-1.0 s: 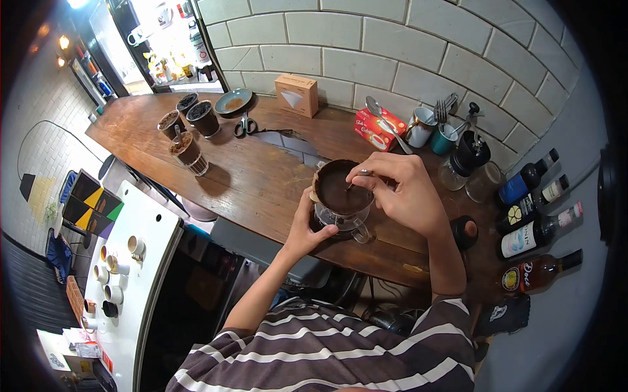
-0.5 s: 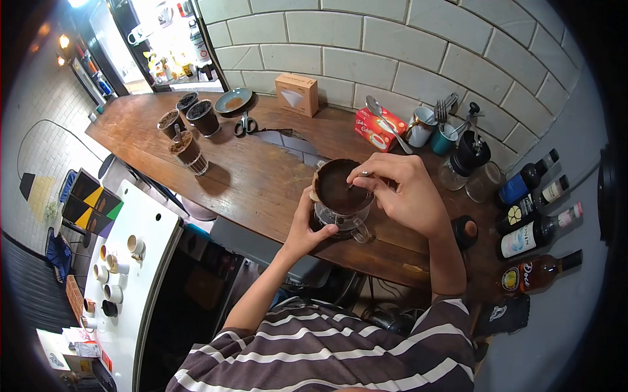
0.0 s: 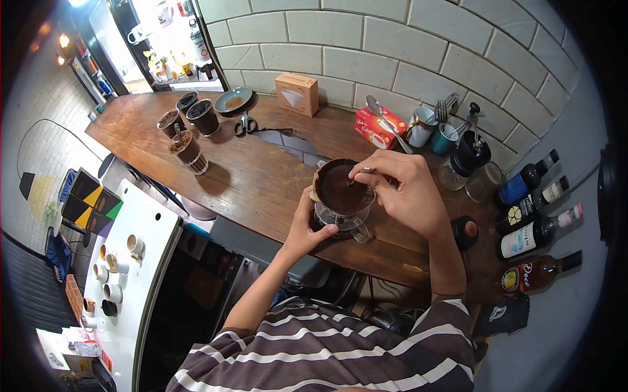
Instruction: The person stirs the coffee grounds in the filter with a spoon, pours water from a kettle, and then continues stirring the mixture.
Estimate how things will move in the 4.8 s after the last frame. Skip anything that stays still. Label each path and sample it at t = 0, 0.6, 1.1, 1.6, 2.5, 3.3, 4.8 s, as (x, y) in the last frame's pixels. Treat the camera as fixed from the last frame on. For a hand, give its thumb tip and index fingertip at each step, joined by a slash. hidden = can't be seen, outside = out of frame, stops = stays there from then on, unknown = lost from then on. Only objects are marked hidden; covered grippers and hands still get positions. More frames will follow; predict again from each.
metal stirring spoon: (358, 176) (358, 181) (359, 181) (358, 180) (354, 183) (357, 180) (373, 185)
right hand: (364, 175)/(358, 171) (364, 177)/(358, 173) (366, 181)/(361, 174) (364, 183)/(359, 173) (363, 181)/(355, 176) (362, 181)/(357, 172) (377, 178)/(381, 187)

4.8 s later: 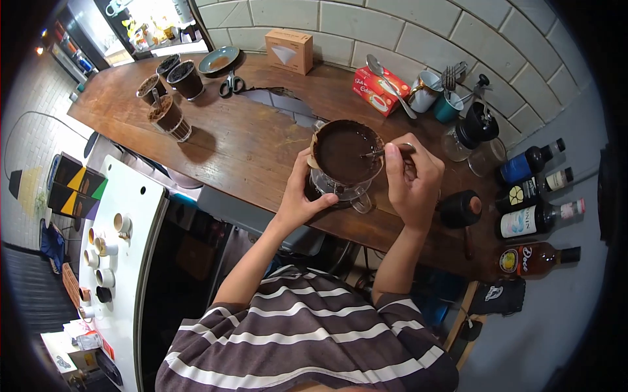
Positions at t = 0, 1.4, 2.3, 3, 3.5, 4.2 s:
metal stirring spoon: (383, 152) (397, 143) (386, 128) (383, 113) (375, 106) (357, 98)
right hand: (388, 144)/(392, 155) (415, 138)/(409, 140) (406, 118)/(399, 122) (405, 97)/(396, 106) (396, 86)/(386, 95) (373, 70)/(364, 85)

